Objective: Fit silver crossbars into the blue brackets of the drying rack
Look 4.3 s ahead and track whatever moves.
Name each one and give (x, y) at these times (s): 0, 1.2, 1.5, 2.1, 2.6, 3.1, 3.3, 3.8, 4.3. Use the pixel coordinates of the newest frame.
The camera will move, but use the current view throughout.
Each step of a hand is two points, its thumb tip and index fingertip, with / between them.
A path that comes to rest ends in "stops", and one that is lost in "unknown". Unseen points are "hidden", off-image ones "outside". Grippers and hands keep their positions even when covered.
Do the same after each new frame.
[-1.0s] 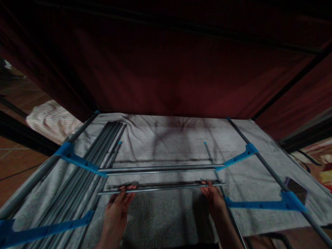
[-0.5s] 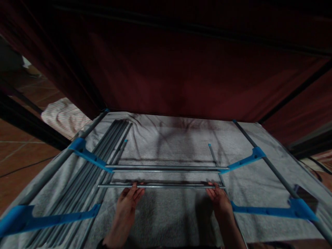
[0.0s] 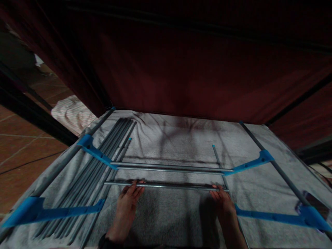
silver metal crossbar rod: (165, 186) (166, 186) (166, 186) (166, 186) (166, 187) (170, 186) stops
left hand: (137, 182)/(134, 184) (136, 184)/(133, 186) (136, 183)/(133, 186) (135, 182)/(135, 182) (117, 179)/(110, 178) (121, 181)/(116, 180) (121, 181)/(116, 180) stops
right hand: (218, 187)/(218, 187) (218, 187)/(217, 186) (218, 187)/(217, 186) (218, 188)/(219, 187) (222, 187)/(221, 189) (215, 188)/(214, 187) (210, 186)/(208, 187) (206, 187)/(207, 186) (209, 194)/(209, 187)

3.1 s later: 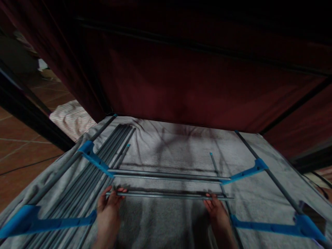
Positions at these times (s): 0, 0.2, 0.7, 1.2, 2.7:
right hand: (213, 198)/(212, 197) (209, 196)/(207, 197) (205, 197)/(206, 196) (208, 205)/(207, 197) (209, 201)/(209, 198)

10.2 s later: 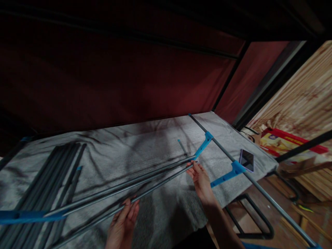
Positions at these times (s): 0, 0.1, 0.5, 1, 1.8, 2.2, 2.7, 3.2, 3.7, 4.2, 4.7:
silver metal crossbar rod: (150, 190) (150, 190) (150, 192) (145, 194) (149, 192) (149, 192) (150, 191) (150, 197) (153, 195) (150, 196) (121, 201)
left hand: (129, 204)/(126, 204) (131, 203)/(129, 203) (135, 202)/(134, 204) (120, 206)/(121, 203) (82, 224)/(90, 221) (79, 227)/(82, 229) (96, 220)/(89, 231) (123, 213)/(116, 225) (129, 210)/(124, 217) (127, 215)/(127, 209) (135, 205)/(133, 193)

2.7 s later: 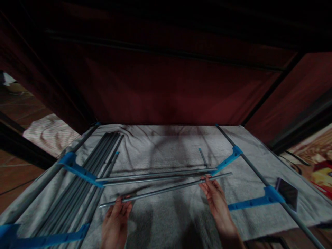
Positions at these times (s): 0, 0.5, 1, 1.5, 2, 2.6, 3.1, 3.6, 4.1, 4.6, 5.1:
silver metal crossbar rod: (169, 189) (169, 193) (172, 193) (168, 192) (146, 187) (138, 139) (188, 145) (171, 171) (169, 189) (164, 195) (168, 196)
left hand: (125, 197)/(120, 203) (145, 199)/(139, 207) (150, 199)/(145, 203) (151, 200)/(150, 196) (159, 194)/(157, 184) (163, 185)/(160, 169) (159, 183)/(163, 174) (149, 191)/(154, 183) (148, 201)/(157, 192) (143, 206)/(156, 195) (134, 205)/(140, 202)
right hand: (206, 179)/(209, 181) (208, 181)/(210, 183) (206, 183)/(205, 182) (206, 185)/(205, 184) (190, 190)/(189, 190) (175, 202)/(174, 200) (186, 192)/(185, 189) (193, 188)/(192, 185) (199, 187)/(199, 184) (200, 191)/(201, 188) (205, 191)/(204, 190)

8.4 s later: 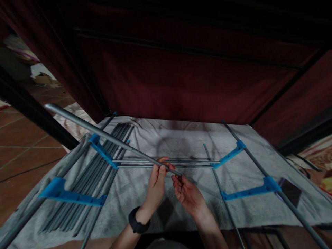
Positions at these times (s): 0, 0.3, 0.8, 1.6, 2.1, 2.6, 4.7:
silver metal crossbar rod: (131, 149) (137, 116) (209, 143) (168, 175) (167, 179) (170, 179) (172, 179)
left hand: (163, 164)/(166, 160) (158, 156)/(161, 149) (180, 168)/(186, 161) (167, 178)/(173, 173) (162, 182)/(169, 177) (148, 184)/(156, 178) (141, 185)/(146, 177)
right hand: (180, 177)/(177, 177) (183, 181)/(181, 180) (196, 175)/(195, 172) (206, 171)/(205, 169) (203, 176)/(204, 176) (205, 179)/(205, 178) (208, 178)/(210, 182)

